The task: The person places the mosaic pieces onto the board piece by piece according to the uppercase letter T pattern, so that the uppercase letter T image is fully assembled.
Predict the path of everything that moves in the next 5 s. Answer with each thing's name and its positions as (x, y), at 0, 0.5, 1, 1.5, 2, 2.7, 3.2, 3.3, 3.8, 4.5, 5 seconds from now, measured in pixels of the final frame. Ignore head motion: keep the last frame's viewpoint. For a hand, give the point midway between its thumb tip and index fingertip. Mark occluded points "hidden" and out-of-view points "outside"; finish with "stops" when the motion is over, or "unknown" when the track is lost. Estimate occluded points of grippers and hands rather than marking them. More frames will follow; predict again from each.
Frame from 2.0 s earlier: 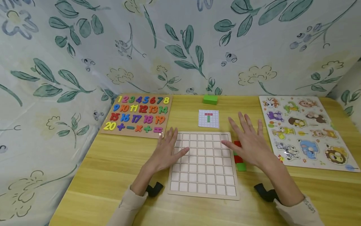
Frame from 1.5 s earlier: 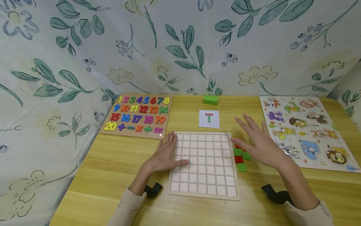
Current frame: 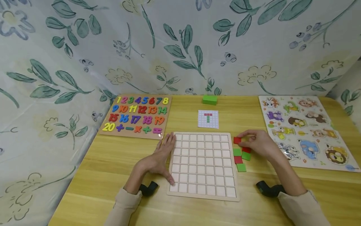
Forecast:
red square tile: (237, 140) (237, 140) (236, 141) (234, 136) (210, 144) stops
red square tile: (246, 149) (246, 149) (246, 149) (246, 149) (246, 149) (246, 149) (246, 149) (246, 149) (246, 149) (243, 145) (242, 142)
right hand: (241, 141) (243, 142) (241, 141) (238, 138) (215, 146) (214, 146) (213, 145) (216, 144) (244, 146) (247, 145) (247, 143)

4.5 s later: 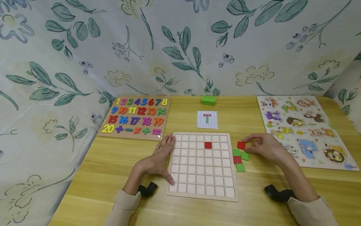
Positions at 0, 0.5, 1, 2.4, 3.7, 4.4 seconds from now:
red square tile: (241, 145) (241, 142) (205, 144) (200, 145) stops
right hand: (246, 145) (246, 143) (211, 145) (216, 143) (243, 157) (243, 159)

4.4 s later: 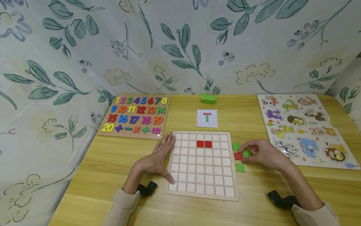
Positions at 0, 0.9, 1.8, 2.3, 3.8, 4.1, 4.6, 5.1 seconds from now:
red square tile: (239, 156) (195, 143) (192, 143) stops
green square tile: (236, 146) (236, 146) (236, 146) hidden (233, 145) (210, 148) (200, 151) (200, 152)
right hand: (243, 158) (200, 145) (195, 146) (206, 142) (237, 145) (215, 150) (205, 154) (204, 154)

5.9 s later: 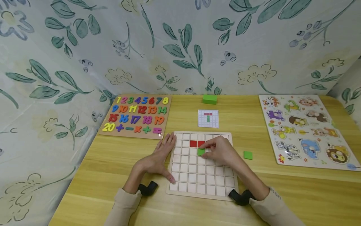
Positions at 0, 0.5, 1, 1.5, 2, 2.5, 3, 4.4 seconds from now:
green square tile: (248, 155) (248, 155) (248, 155) (249, 155) (237, 150) (203, 160) stops
right hand: (204, 155) (203, 154) (235, 148) (252, 157) (241, 151) (207, 162) (206, 164) (204, 162)

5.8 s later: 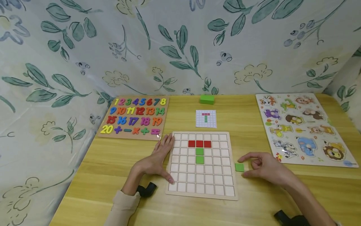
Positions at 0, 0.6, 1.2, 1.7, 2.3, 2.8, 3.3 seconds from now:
green square tile: (240, 167) (242, 166) (211, 164) (200, 169) stops
right hand: (243, 169) (244, 167) (215, 166) (203, 173) stops

